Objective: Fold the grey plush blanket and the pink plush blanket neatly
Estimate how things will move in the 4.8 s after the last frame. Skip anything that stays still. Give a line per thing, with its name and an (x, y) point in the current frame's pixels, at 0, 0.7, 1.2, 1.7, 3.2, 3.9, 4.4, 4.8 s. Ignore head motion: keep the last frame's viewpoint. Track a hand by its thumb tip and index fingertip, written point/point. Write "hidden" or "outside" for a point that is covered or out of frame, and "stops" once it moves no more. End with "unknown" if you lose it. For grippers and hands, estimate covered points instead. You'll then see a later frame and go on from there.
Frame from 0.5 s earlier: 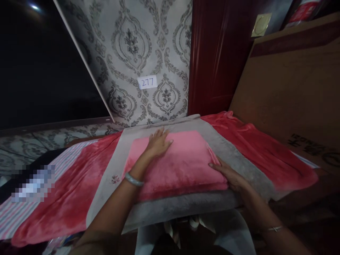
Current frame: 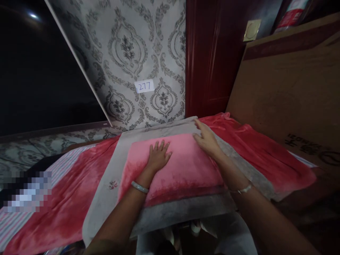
left hand: (171, 153)/(169, 143) (160, 150)/(155, 143) (143, 151)/(139, 147) (143, 151)/(139, 147) (167, 160)/(167, 152) (147, 183)/(144, 170) (130, 186)/(129, 175) (176, 194)/(175, 173)
right hand: (194, 134)/(193, 119) (182, 140)/(181, 138) (183, 140)/(182, 138) (154, 151)/(151, 144) (183, 153)/(180, 144) (198, 167)/(198, 155) (209, 171)/(208, 156) (185, 187)/(179, 171)

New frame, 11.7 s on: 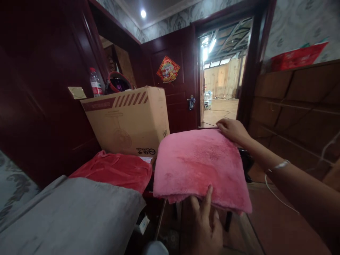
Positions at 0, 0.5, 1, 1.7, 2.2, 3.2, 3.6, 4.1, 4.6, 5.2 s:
left hand: (213, 217)/(205, 188) (208, 218)/(214, 213) (162, 145)/(163, 148) (176, 141)/(175, 143) (176, 137)/(173, 138) (192, 166)/(189, 143) (124, 213)/(127, 190) outside outside unknown
right hand: (217, 125)/(215, 127) (233, 148)/(232, 158) (228, 144)/(231, 151) (235, 146)/(231, 146) (234, 141)/(233, 142) (205, 162)/(200, 136) (207, 161)/(201, 137) (127, 243)/(113, 224) outside outside

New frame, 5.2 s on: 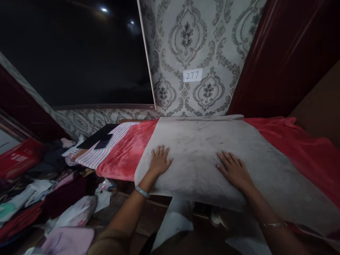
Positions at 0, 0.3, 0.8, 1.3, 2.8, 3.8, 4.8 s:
left hand: (172, 158)/(168, 148) (163, 155)/(157, 147) (154, 144)/(151, 140) (167, 135)/(163, 132) (166, 132)/(165, 131) (180, 137)/(180, 136) (181, 129)/(182, 131)
right hand: (217, 164)/(217, 154) (217, 163)/(217, 153) (217, 160)/(216, 150) (234, 144)/(234, 138) (242, 138)/(243, 136) (221, 140)/(219, 137) (211, 142)/(208, 134)

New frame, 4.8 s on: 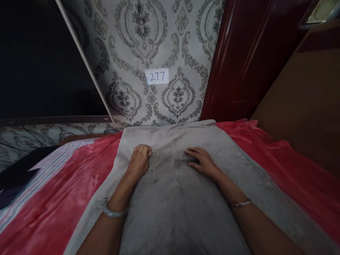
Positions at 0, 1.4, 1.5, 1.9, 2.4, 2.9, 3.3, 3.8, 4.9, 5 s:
grey plush blanket: (173, 177) (173, 183) (172, 185) (170, 186) (177, 179) (179, 170) (178, 173) (180, 175) (178, 170) (178, 170)
left hand: (149, 153)/(151, 155) (124, 159)/(119, 161) (125, 161)/(119, 160) (89, 155)/(91, 150) (162, 168)/(163, 160) (154, 156)/(156, 157) (154, 157)/(154, 157) (145, 169)/(146, 167) (144, 160)/(144, 161) (144, 159)/(143, 160)
right hand: (189, 163)/(184, 152) (196, 168)/(195, 169) (196, 167)/(195, 168) (194, 165)/(193, 165) (194, 161)/(192, 162) (218, 157)/(210, 152) (225, 156)/(219, 155) (224, 157)/(219, 156) (229, 146)/(225, 144) (229, 147)/(224, 145)

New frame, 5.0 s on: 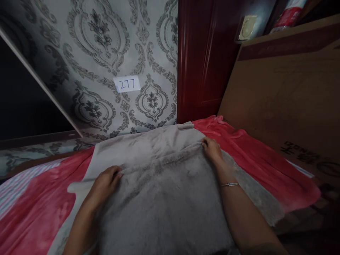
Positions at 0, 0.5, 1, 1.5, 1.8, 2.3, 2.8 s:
grey plush blanket: (162, 176) (161, 175) (158, 179) (166, 199) (167, 216) outside (172, 214)
left hand: (122, 174)/(121, 175) (119, 172)/(117, 173) (114, 178)/(117, 177) (92, 212)/(99, 211) (79, 238)/(97, 222) outside unknown
right hand: (203, 144)/(199, 142) (196, 152)/(190, 147) (195, 150)/(191, 151) (231, 181)/(221, 174) (235, 200)/(226, 192) (318, 167)/(296, 157) (251, 113)/(246, 109)

